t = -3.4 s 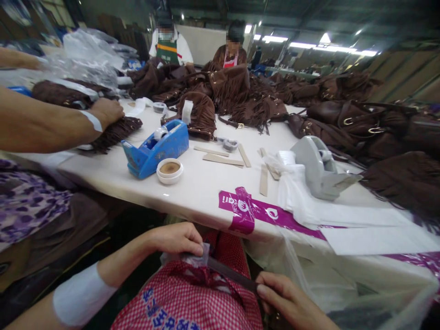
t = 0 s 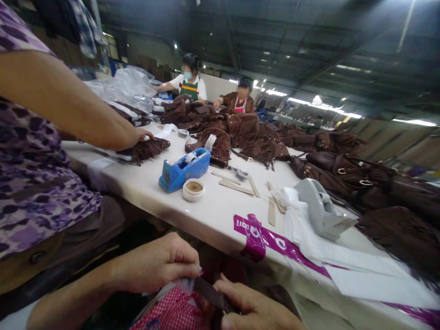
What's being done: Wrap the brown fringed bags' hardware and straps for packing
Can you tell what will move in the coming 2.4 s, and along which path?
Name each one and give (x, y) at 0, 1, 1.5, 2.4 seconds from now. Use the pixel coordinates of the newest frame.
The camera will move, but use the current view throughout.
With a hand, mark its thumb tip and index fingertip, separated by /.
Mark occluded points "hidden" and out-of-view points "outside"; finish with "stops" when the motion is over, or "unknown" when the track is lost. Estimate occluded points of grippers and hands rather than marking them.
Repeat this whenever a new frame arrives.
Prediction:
translucent plastic strap sleeve: (182, 286) (190, 299) (191, 274) (217, 296)
brown fringed bag with long strap: (237, 298) (247, 315) (276, 313) (274, 304)
left hand: (200, 274)/(178, 283) (211, 259)/(210, 267) (241, 274)/(241, 271) (230, 301)/(223, 312)
right hand: (222, 329)/(210, 318) (210, 286)/(210, 308) (220, 308)/(218, 319) (223, 271)/(211, 270)

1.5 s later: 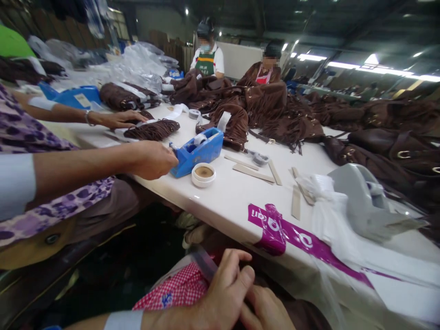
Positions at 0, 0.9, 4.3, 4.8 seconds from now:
translucent plastic strap sleeve: (198, 260) (225, 287) hidden outside
brown fringed bag with long strap: (292, 313) (292, 308) hidden (350, 265)
left hand: (252, 268)/(252, 263) (238, 296)/(230, 306) unknown
right hand: (228, 295)/(226, 304) (231, 263)/(220, 258) unknown

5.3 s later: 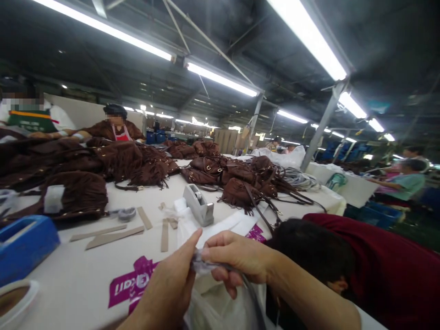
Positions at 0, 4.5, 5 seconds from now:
translucent plastic strap sleeve: (217, 266) hidden outside
brown fringed bag with long strap: (247, 298) hidden outside
left hand: (193, 271)/(198, 237) (23, 308)/outside (18, 153)/(39, 145)

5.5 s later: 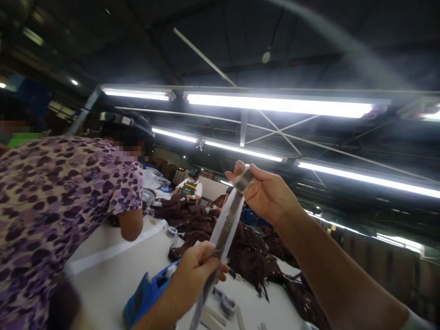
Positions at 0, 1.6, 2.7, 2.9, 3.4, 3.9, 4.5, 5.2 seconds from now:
translucent plastic strap sleeve: (230, 215) (237, 226) (233, 196) (228, 215) (237, 225) (213, 283) (190, 269) (205, 270)
brown fringed bag with long strap: (220, 247) outside (218, 224) (190, 304) (209, 283) outside outside outside
left hand: (223, 258)/(222, 262) (209, 289)/(216, 289) (204, 247)/(210, 236) (221, 260)/(223, 269) (212, 288)/(210, 309) (195, 291)/(190, 317) outside outside
right hand: (247, 169)/(243, 159) (269, 201)/(257, 224) (265, 168)/(251, 157) (266, 169)/(255, 158) (287, 168)/(263, 165) (227, 297)/(243, 303) (203, 251)/(198, 280) (230, 239)/(225, 258)

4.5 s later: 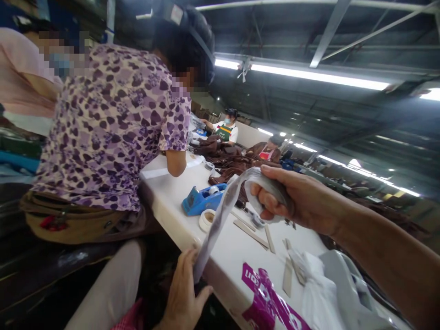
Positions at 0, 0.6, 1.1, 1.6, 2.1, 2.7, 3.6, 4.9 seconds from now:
translucent plastic strap sleeve: (242, 183) (253, 189) (400, 90) (344, 75) (328, 78) (312, 148) (283, 147) (294, 156)
brown fringed bag with long strap: (162, 298) (185, 325) (195, 296) (288, 185) (217, 202) (241, 217) (189, 296) (185, 309)
left hand: (202, 282)/(197, 252) (201, 262)/(193, 291) (223, 228)/(209, 257) (256, 221)/(268, 207) (255, 143)/(257, 143) (271, 173)/(273, 169) (261, 189)/(258, 188) (231, 222)/(233, 220)
right hand: (257, 171)/(254, 192) (291, 165)/(288, 179) outside unknown

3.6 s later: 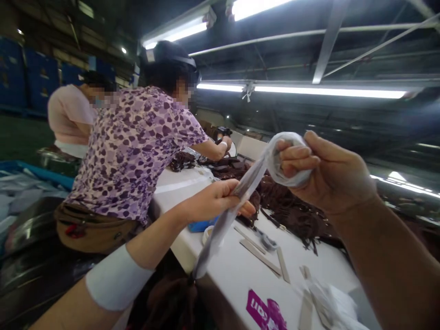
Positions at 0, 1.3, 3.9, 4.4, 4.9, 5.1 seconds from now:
translucent plastic strap sleeve: (265, 165) (275, 173) (361, 110) (373, 111) (321, 147) (325, 161)
brown fringed bag with long strap: (172, 304) (168, 317) (174, 274) (238, 209) (272, 209) (287, 175)
left hand: (248, 204)/(247, 203) (225, 237)/(226, 235) (206, 256)/(211, 233) unknown
right hand: (300, 137)/(285, 140) (333, 146)/(305, 140) outside/(428, 61) outside (359, 125)/(339, 113) (346, 133)/(328, 123)

